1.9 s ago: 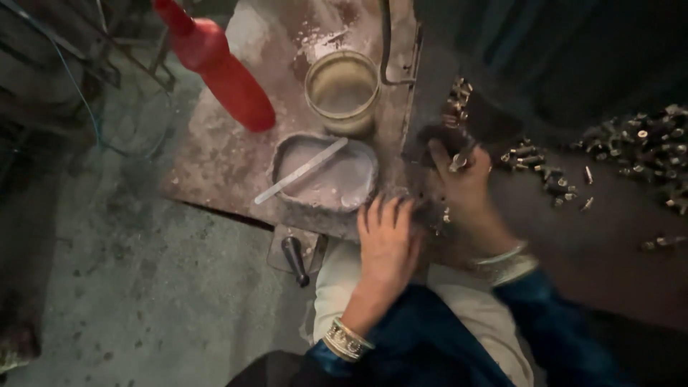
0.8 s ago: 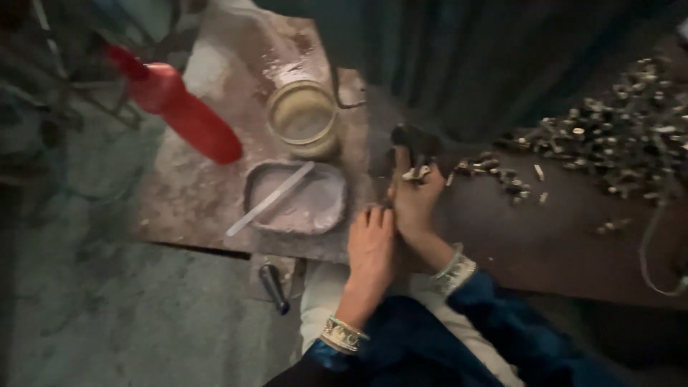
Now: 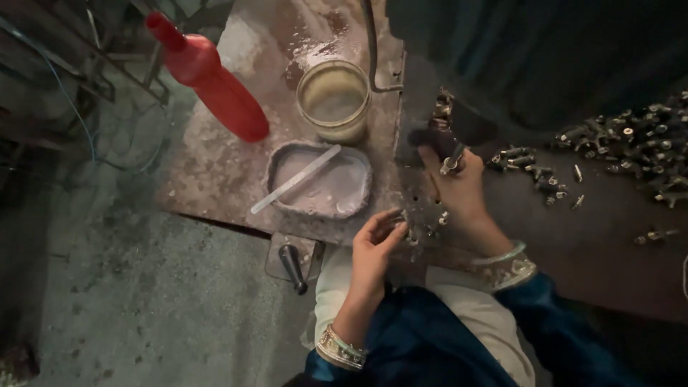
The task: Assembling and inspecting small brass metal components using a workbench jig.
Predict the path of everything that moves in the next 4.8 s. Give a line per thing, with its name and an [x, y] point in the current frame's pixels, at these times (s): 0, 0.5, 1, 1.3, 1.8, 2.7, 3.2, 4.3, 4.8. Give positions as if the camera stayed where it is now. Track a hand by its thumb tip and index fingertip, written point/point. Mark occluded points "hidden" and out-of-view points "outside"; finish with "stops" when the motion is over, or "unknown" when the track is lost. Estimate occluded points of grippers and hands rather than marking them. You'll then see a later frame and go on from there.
brass T-shaped fitting: [451, 162] [456, 162] [449, 167] [453, 170] [459, 180] hidden hidden hidden hidden
bunch of brass fittings: hidden hidden hidden hidden hidden hidden hidden [577, 68] [561, 97]
left hand: [404, 226]/[400, 209] [398, 227]/[392, 205] [429, 203]/[439, 181] [407, 213]/[411, 186] [406, 213]/[416, 189] [382, 261]/[382, 247] [421, 302]/[427, 290] [422, 329]/[434, 308] [544, 238]/[535, 182]
right hand: [428, 146]/[433, 159] [432, 147]/[435, 152] [424, 168]/[425, 167] [422, 164]/[429, 174] [436, 182]/[442, 168] [511, 256]/[540, 246] [525, 256]/[563, 241] [535, 62]/[572, 40] [556, 111]/[579, 92]

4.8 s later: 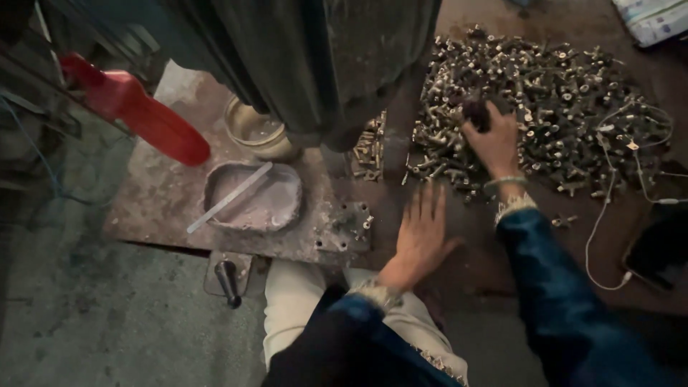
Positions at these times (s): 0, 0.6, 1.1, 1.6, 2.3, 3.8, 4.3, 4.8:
bunch of brass fittings: [462, 113] [448, 112] [453, 146] [462, 175] [451, 194] stops
left hand: [459, 244]/[442, 192] [480, 224]/[451, 172] [481, 226]/[453, 175] [485, 238]/[454, 177] [455, 217]/[446, 194] [349, 246]/[357, 228] [388, 277]/[393, 269] [371, 280]/[370, 252]
right hand: [462, 125]/[481, 107] [421, 90]/[426, 76] [427, 122]/[438, 104] [451, 147]/[453, 126] [476, 268]/[470, 261] [390, 315]/[408, 280] [414, 306]/[404, 297] [442, 308]/[429, 299]

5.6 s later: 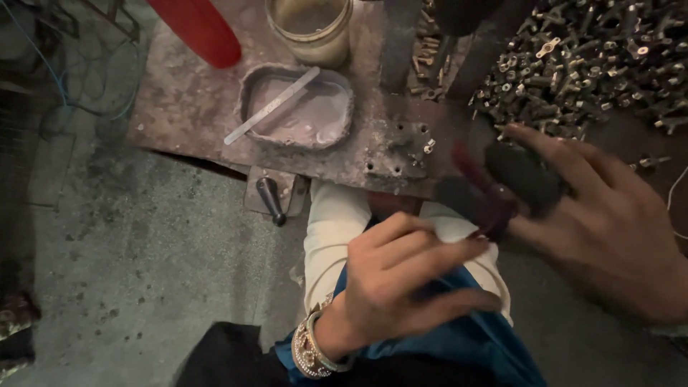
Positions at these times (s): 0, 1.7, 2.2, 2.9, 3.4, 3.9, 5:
left hand: [481, 288]/[470, 244] [566, 260]/[583, 259] [563, 232]/[583, 224] [487, 215]/[502, 199] [471, 198]/[485, 181] [492, 183]/[505, 171] [466, 196]/[489, 172]

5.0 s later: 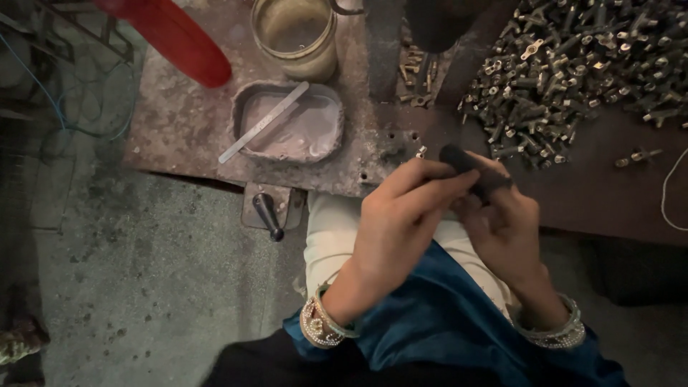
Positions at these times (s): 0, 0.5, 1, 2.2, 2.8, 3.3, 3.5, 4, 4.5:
left hand: [449, 198]/[468, 174] [449, 188]/[441, 163] [454, 198]/[428, 151] [472, 202]/[447, 192] [454, 180]/[414, 171] [465, 193]/[432, 170] [462, 188]/[429, 170] [456, 185]/[439, 170] [461, 190]/[440, 176]
right hand: [463, 194]/[465, 157] [503, 180]/[473, 189] [486, 184]/[457, 205] [498, 170]/[454, 167] [492, 175]/[453, 169] [500, 174]/[457, 159] [506, 166]/[455, 152] [499, 173]/[454, 158] [501, 174]/[457, 160]

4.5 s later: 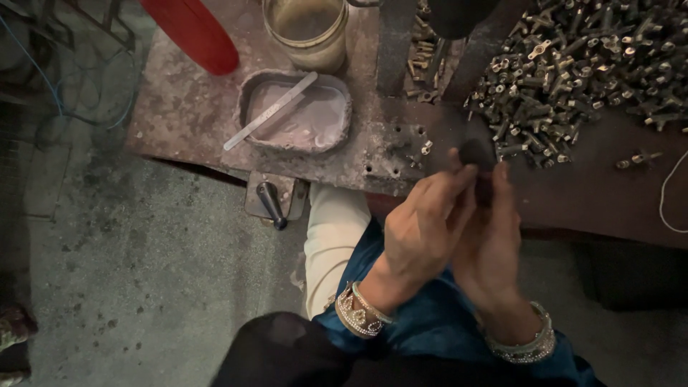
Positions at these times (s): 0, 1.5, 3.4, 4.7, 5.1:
left hand: [471, 187]/[453, 171] [443, 188]/[450, 161] unknown
right hand: [512, 172]/[467, 157] [490, 164]/[456, 170] unknown

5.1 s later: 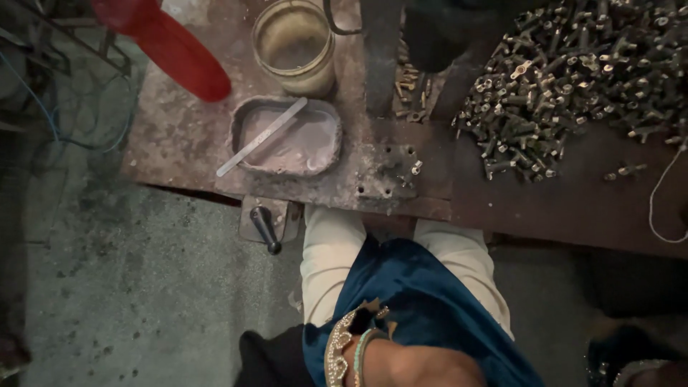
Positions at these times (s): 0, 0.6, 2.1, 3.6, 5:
brass T-shaped fitting: hidden hidden [412, 160] [410, 116] [425, 112]

